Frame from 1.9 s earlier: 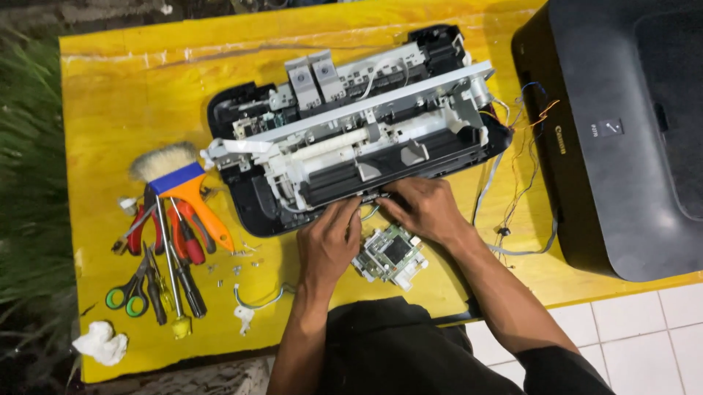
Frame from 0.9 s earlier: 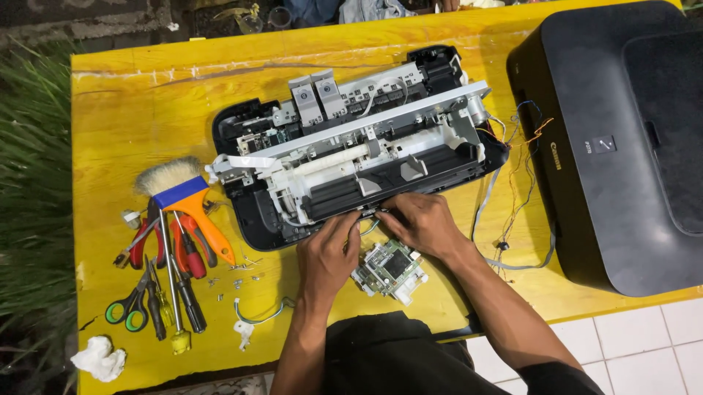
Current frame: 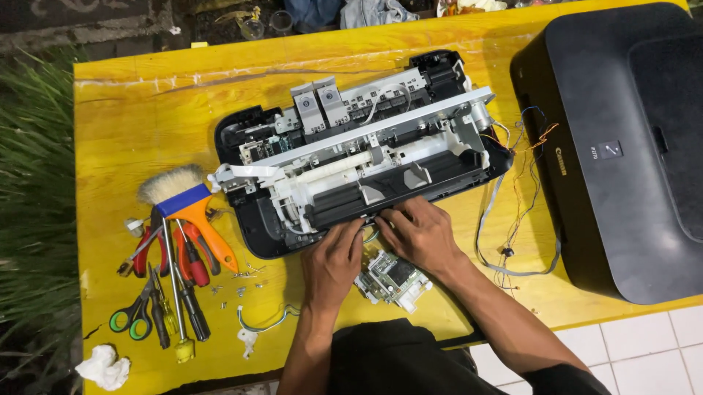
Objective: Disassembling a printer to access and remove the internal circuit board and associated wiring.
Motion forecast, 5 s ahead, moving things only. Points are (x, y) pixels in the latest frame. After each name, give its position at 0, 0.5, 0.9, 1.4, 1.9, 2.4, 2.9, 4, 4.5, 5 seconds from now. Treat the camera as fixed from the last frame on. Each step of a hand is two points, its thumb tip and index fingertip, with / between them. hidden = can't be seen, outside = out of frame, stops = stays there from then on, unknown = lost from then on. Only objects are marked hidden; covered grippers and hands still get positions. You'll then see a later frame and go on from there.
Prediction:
left hand: (359, 232)/(363, 219) (360, 233)/(363, 218) (360, 233)/(363, 216) (359, 233)/(360, 220) (360, 232)/(361, 219) (360, 233)/(356, 232) (371, 238)/(360, 239) (353, 241)/(362, 216) (345, 235)/(359, 220) (357, 229)/(359, 222)

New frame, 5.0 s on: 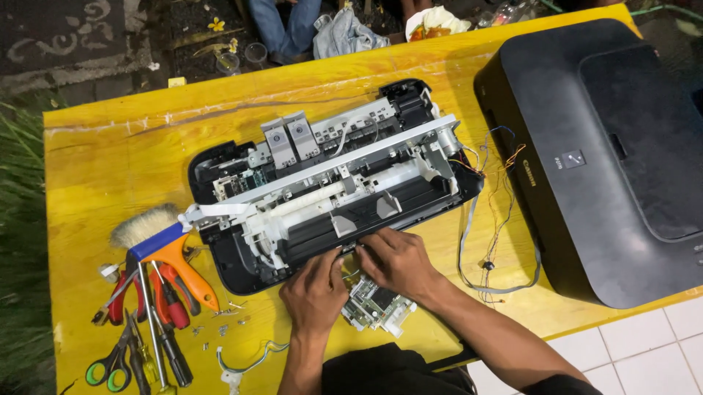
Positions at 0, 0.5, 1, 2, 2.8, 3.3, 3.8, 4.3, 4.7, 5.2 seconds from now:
left hand: (337, 257)/(337, 250) (345, 255)/(338, 250) (336, 253)/(337, 250) (338, 255)/(338, 253) (338, 255)/(339, 253) (352, 266)/(340, 251) (359, 274)/(342, 251) (353, 269)/(341, 248) (347, 266)/(345, 250) (345, 265)/(346, 251)

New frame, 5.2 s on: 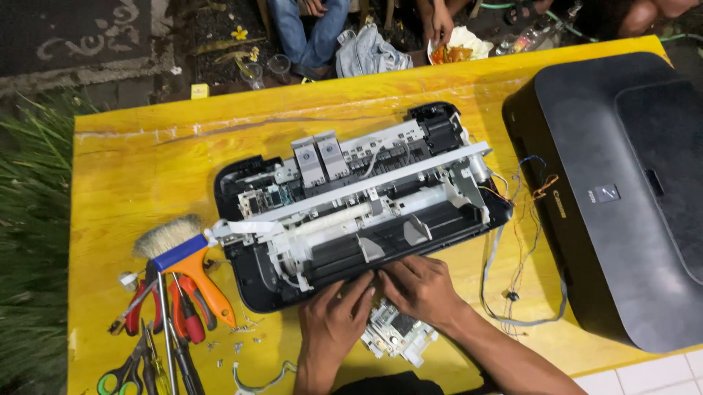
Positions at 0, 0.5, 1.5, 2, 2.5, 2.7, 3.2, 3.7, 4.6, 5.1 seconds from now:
left hand: (369, 287)/(370, 273) (364, 280)/(363, 267) (342, 280)/(361, 265) (344, 278)/(363, 265) (361, 278)/(362, 266) (366, 278)/(363, 267) (366, 276)/(362, 268) (360, 271)/(359, 275) stops

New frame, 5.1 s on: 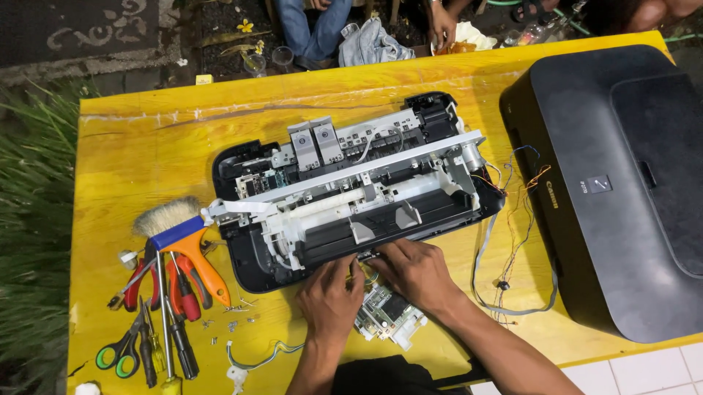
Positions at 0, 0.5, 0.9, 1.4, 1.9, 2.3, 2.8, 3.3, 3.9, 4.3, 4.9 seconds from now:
left hand: (353, 261)/(353, 253) (356, 263)/(356, 256) (360, 265)/(358, 264) (334, 258)/(329, 245) (320, 255)/(333, 247) (334, 259)/(335, 244) (328, 275)/(335, 264) (351, 286)/(277, 279) (363, 276)/(293, 267) (377, 311)/(343, 292) (411, 332)/(391, 286)
right hand: (371, 262)/(378, 252) (370, 260)/(379, 252) (377, 264)/(383, 263) (386, 256)/(389, 258) (384, 256)/(386, 257) (381, 257)/(384, 258) (384, 258)/(385, 260) (396, 245)/(416, 202) (394, 239)/(406, 206) stops

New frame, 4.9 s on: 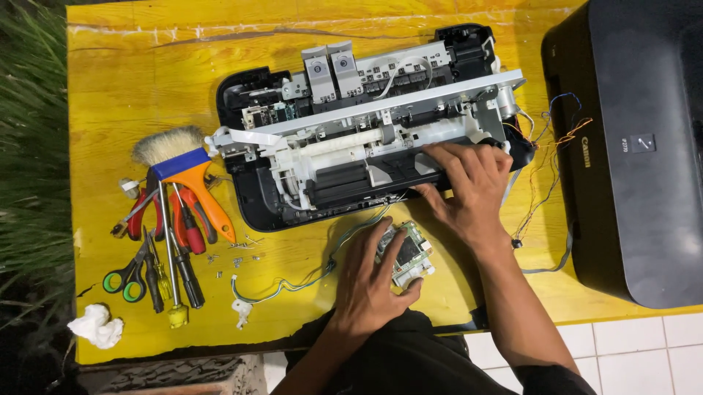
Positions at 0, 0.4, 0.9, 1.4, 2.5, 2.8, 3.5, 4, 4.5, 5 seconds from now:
green circuit board on white mount: (403, 255) (403, 255) (403, 255) (403, 255) (403, 255) (403, 255) (384, 256) (395, 254) (383, 250) (402, 260)
left hand: (418, 278)/(403, 230) (408, 258)/(380, 215) (410, 266)/(388, 221) (397, 262)/(388, 226) (365, 241)/(366, 225) (343, 244)/(349, 234) (329, 274)/(340, 256) (375, 270)/(365, 241) (351, 273)/(347, 257) (240, 316)/(223, 312)
right hand: (414, 182)/(430, 148) (428, 175)/(431, 151) (422, 171)/(428, 145) (398, 179)/(421, 138) (392, 199)/(409, 163) (302, 259)/(305, 248) (382, 229)/(379, 226) (405, 248)/(403, 230) (357, 275)/(358, 265) (277, 306)/(273, 297)

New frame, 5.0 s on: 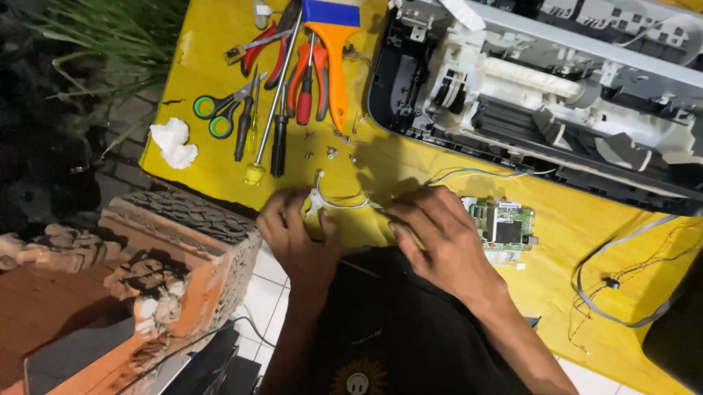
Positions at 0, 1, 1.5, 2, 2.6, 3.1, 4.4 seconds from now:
small white plastic bracket: (315, 202) (509, 204) (558, 210) (580, 203) (587, 207) (605, 196) (638, 147)
left hand: (322, 209)/(307, 196) (505, 208)/(512, 189) (553, 202)/(557, 211) (574, 203)/(566, 214) (574, 191)/(617, 185) (593, 210)/(626, 173) (575, 161)/(613, 108)
right hand: (391, 223)/(385, 211) (520, 208)/(528, 194) (551, 216)/(580, 189) (569, 213)/(622, 184) (582, 229)/(619, 202) (602, 208)/(629, 208) (647, 159)/(657, 160)

